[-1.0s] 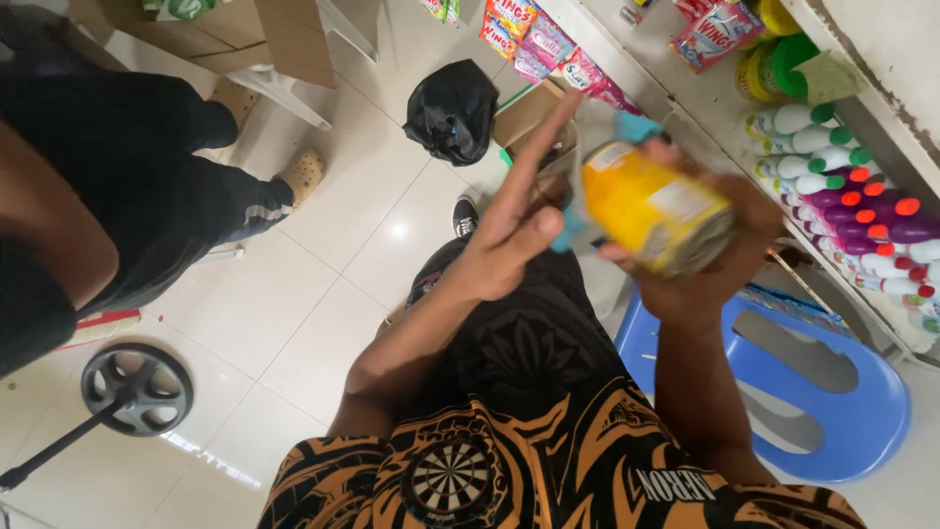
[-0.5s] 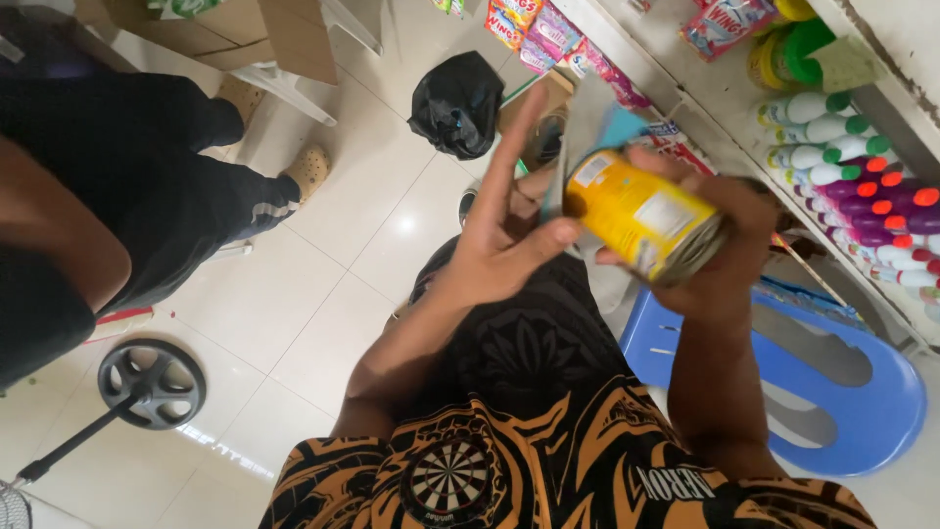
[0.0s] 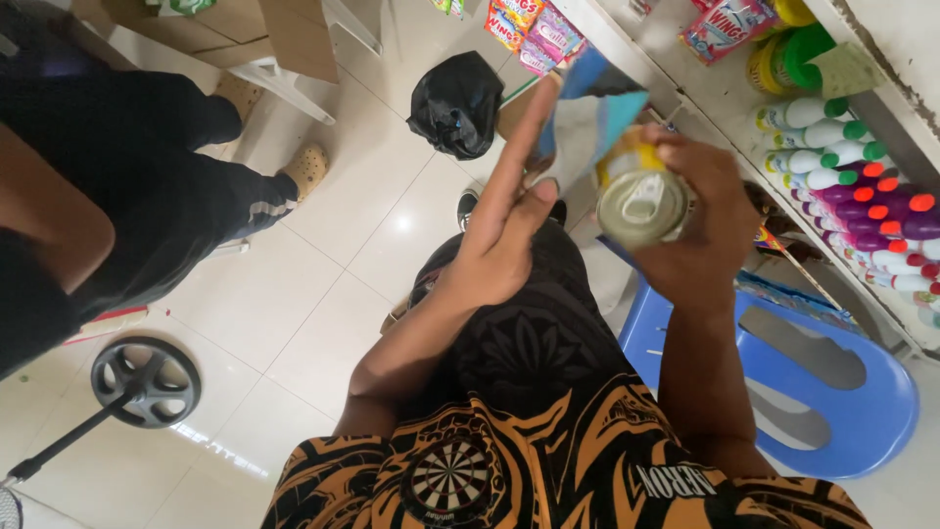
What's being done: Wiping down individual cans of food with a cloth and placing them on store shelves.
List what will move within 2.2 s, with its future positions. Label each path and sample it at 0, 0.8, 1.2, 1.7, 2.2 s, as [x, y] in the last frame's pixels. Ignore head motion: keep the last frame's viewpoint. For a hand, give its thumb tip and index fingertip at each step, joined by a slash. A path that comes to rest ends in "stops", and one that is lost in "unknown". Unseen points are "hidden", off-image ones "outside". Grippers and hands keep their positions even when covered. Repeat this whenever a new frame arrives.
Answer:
yellow food can with pull tab: [642, 191] [646, 155] [605, 170] [590, 173] [586, 215]
blue and grey cloth: [590, 121] [587, 130] [553, 131] [497, 188] [585, 176]
left hand: [548, 186]/[550, 96] [569, 206]/[575, 132] [547, 221]/[526, 115] [541, 220]/[562, 128] [569, 213]/[593, 138]
right hand: [591, 219]/[663, 154] [607, 185]/[684, 133] [562, 192]/[645, 141] [556, 198]/[627, 141] [561, 239]/[616, 180]

